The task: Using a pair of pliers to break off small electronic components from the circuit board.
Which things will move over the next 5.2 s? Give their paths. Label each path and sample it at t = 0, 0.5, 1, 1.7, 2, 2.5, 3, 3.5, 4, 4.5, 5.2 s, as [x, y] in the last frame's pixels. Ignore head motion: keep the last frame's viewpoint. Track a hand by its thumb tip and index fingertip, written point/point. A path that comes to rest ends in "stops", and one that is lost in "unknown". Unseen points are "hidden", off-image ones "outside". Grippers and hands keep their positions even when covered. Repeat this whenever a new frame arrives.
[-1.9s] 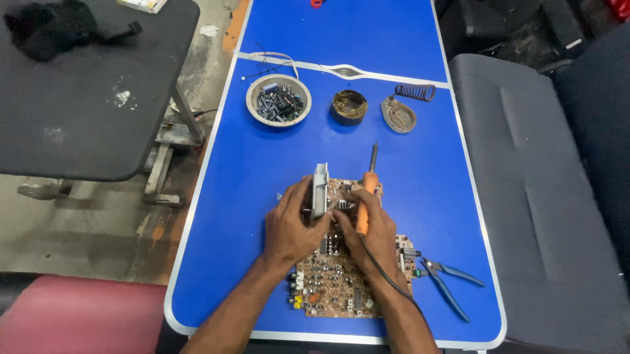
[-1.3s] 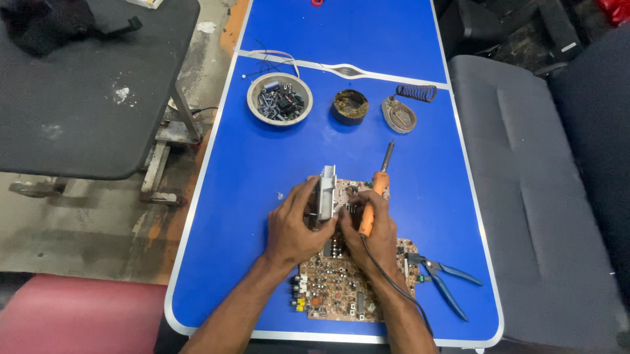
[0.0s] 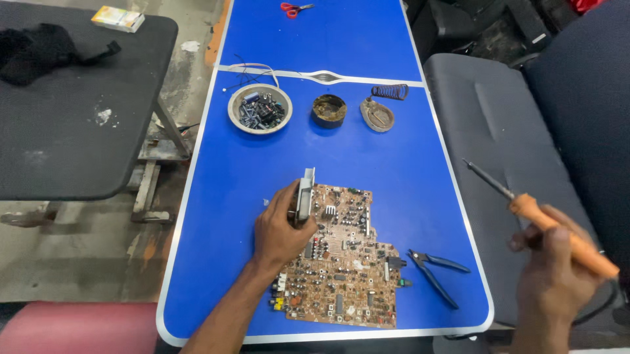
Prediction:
brown circuit board: [337, 258] [337, 256] [334, 260] [338, 258] [339, 257] [335, 261] [335, 257] [334, 256] [334, 255] [333, 261] [325, 270]
orange-handled soldering iron: [537, 213] [618, 244] outside outside outside outside [467, 87] [415, 98] stops
blue-handled pliers: [433, 269] [433, 269] [433, 269] [433, 269] [433, 269] [433, 269] [433, 269] [433, 269] [427, 276] [420, 259] [407, 239]
left hand: [309, 215]/[296, 180] [309, 218]/[297, 180] [306, 218]/[295, 180] [309, 218]/[297, 182] [311, 215]/[301, 179] [308, 218]/[301, 180] [306, 215]/[298, 177] [306, 215]/[297, 177] [305, 213]/[297, 176] [306, 216]/[295, 177] [316, 222]/[310, 188]
right hand: [556, 225]/[547, 209] outside/[629, 245] outside outside outside outside [469, 83]/[472, 79] [412, 106]/[414, 120] [419, 299]/[434, 261] [426, 268]/[414, 239] [411, 247]/[403, 224]

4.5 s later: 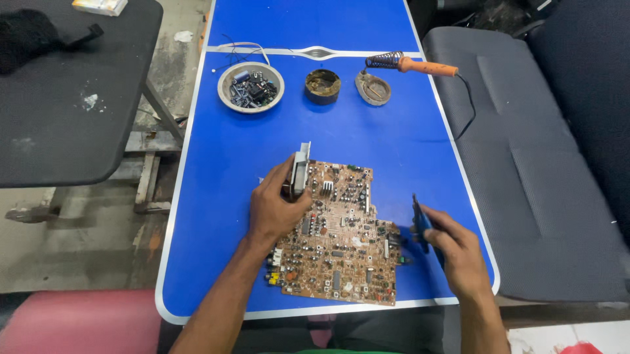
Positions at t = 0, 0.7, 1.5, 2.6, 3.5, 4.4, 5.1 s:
brown circuit board: [336, 234] [329, 243] [330, 244] [326, 249] [324, 251] [327, 250] [327, 236]
blue-handled pliers: [422, 226] [409, 209] [407, 209] hidden hidden hidden [458, 260]
left hand: [306, 191]/[293, 154] [316, 197]/[308, 163] [317, 196]/[309, 163] [317, 197]/[310, 161] [314, 199]/[309, 161] [314, 200]/[308, 161] [308, 192]/[301, 158]
right hand: [428, 233]/[416, 207] [413, 216]/[404, 194] [410, 218]/[402, 196] [359, 234]/[349, 198] [351, 229]/[343, 195] [353, 230]/[344, 197] [459, 243]/[438, 225]

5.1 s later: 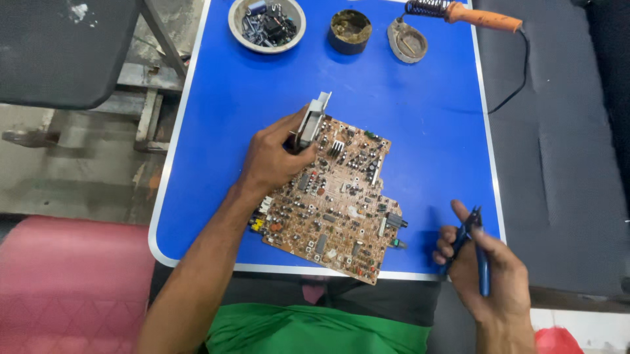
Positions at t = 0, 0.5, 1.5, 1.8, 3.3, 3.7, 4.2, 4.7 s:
blue-handled pliers: [469, 246] [385, 244] [382, 246] [385, 245] [385, 250] [388, 256] [383, 257] [350, 251]
right hand: [476, 228]/[454, 205] [363, 252]/[373, 223] [367, 245]/[380, 229] [367, 243]/[381, 230] [367, 251]/[375, 237] [364, 257]/[377, 239] [357, 258]/[375, 238] [330, 253]/[350, 234]

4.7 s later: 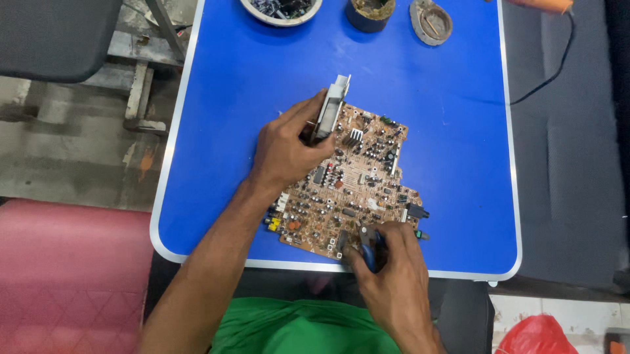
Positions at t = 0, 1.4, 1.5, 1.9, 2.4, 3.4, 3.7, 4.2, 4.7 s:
blue-handled pliers: [371, 250] [424, 268] [404, 263] [367, 239] [376, 238] [370, 265] [367, 264] [361, 257] [363, 261]
right hand: [350, 251]/[371, 232] [422, 283]/[412, 234] [390, 264]/[395, 233] [354, 248]/[369, 224] [359, 253]/[374, 221] [392, 286]/[368, 230] [385, 288]/[369, 231] [384, 277]/[373, 234] [396, 283]/[380, 260]

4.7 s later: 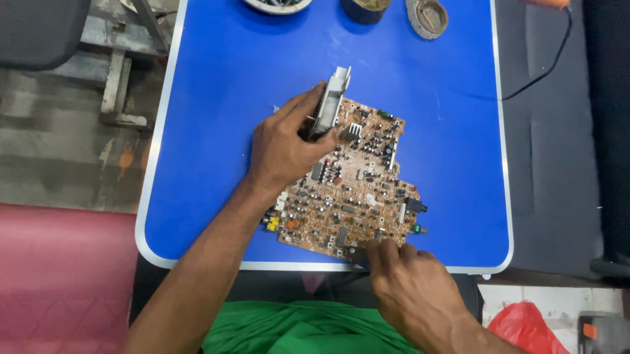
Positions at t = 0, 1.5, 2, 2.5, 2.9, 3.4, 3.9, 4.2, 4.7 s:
left hand: [332, 130]/[320, 80] [330, 130]/[316, 82] [328, 131]/[318, 82] [332, 130]/[317, 80] [330, 129]/[316, 78] [330, 129]/[317, 78] [330, 131]/[320, 81] [330, 131]/[320, 81] [322, 219]/[310, 145]
right hand: [395, 280]/[378, 257] [386, 270]/[369, 226] [399, 258]/[372, 222] [388, 260]/[369, 215] [388, 257]/[366, 219] [392, 257]/[376, 235] [396, 259]/[375, 216] [388, 256]/[372, 209] [390, 257]/[373, 203]

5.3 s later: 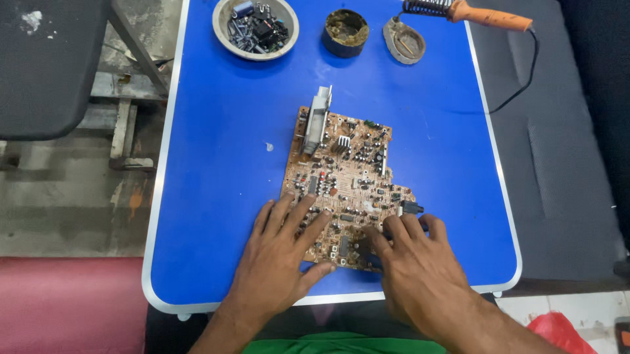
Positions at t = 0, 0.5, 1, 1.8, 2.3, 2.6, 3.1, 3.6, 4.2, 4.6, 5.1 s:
blue-handled pliers: [374, 260] [370, 259] [368, 254] [364, 253] [373, 251] [368, 251] [366, 248] [363, 240] [364, 244] [381, 232] [378, 229]
right hand: [387, 264]/[368, 224] [384, 272]/[366, 229] [381, 263]/[366, 233] [387, 265]/[370, 235] [382, 255]/[372, 228] [380, 262]/[365, 225] [380, 263]/[365, 222] [375, 246]/[362, 218] stops

